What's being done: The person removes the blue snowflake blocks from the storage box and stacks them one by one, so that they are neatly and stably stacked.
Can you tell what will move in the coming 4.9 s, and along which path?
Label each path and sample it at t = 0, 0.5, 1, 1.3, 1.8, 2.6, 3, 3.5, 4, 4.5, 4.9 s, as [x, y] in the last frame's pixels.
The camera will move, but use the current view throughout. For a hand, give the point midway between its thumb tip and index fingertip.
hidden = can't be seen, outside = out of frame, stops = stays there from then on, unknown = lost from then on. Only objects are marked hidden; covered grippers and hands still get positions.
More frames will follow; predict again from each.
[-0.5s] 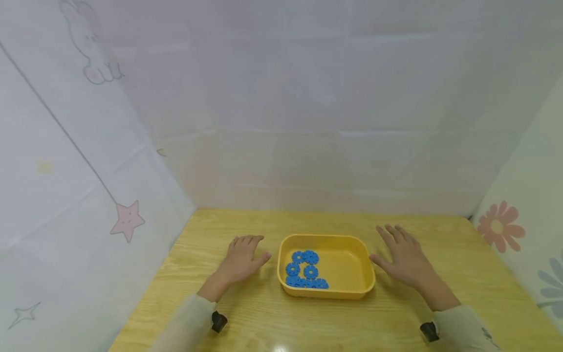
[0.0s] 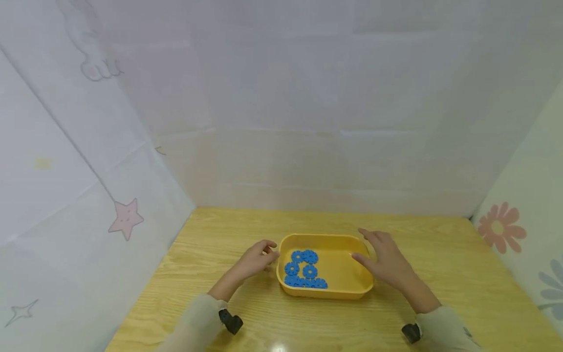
blue snowflake block: [311, 257] [311, 257] [311, 257] [311, 257] [311, 257] [310, 255] [310, 255] [313, 255] [319, 252] [330, 251] [343, 251]
right hand: [348, 243] [329, 245] [317, 248] [311, 251] [303, 255] [301, 258] [301, 259] [303, 257] [309, 254] [320, 252] [335, 253]

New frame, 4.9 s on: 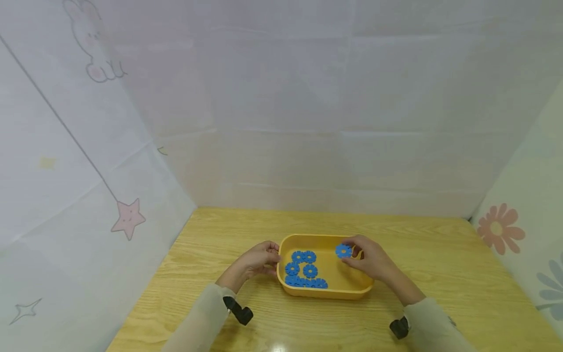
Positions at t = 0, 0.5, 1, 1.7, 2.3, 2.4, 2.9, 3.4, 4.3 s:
blue snowflake block: [343, 251] [363, 251] [379, 253] [391, 257] [394, 262] stops
right hand: [334, 253] [353, 252] [370, 254] [383, 257] [384, 264] [384, 264] [384, 264] [379, 255] [338, 247]

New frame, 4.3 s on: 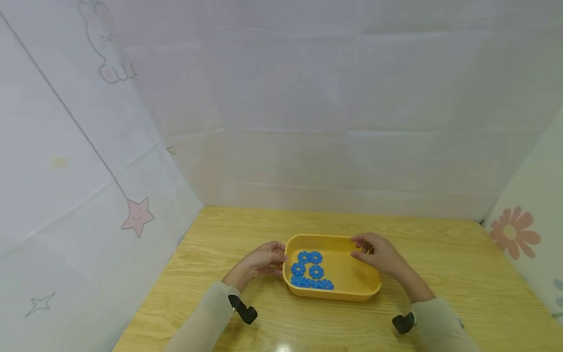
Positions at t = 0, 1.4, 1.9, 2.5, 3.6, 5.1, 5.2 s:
blue snowflake block: [316, 257] [316, 257] [316, 257] [316, 257] [316, 258] [330, 249] [332, 250]
right hand: [344, 248] [312, 255] [308, 258] [306, 258] [307, 260] [320, 251] [323, 251]

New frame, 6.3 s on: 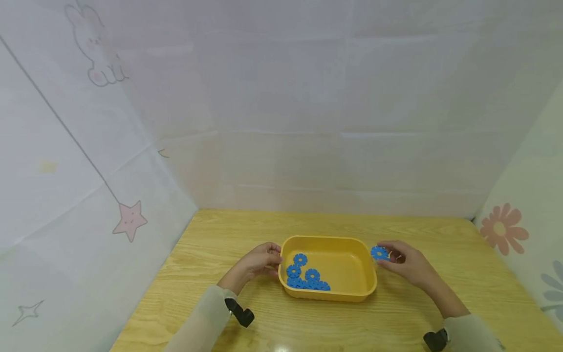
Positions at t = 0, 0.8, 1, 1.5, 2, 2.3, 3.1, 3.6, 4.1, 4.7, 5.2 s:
blue snowflake block: [380, 253] [397, 259] [397, 260] [395, 263] stops
right hand: [371, 253] [389, 259] [389, 262] [388, 264] [386, 265] [385, 266] [381, 252] [347, 243] [323, 248] [305, 256] [291, 263]

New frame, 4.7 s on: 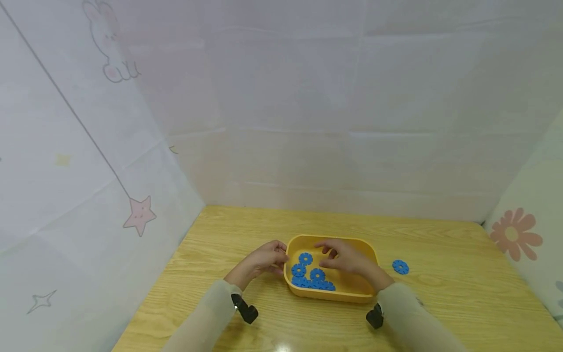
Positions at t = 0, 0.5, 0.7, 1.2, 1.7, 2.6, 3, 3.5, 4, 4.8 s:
right hand: [310, 255] [296, 262] [293, 264] [290, 269] stops

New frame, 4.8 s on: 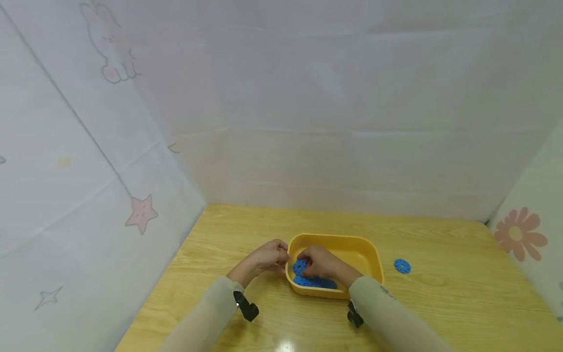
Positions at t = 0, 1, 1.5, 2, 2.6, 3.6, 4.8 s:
blue snowflake block: [301, 265] [316, 253] [328, 250] [345, 245] [371, 244] [405, 255] [402, 264]
blue snowflake block: [298, 269] [306, 256] stops
right hand: [292, 268] [307, 256] [320, 251] [338, 246] [364, 244] [397, 257] [395, 266]

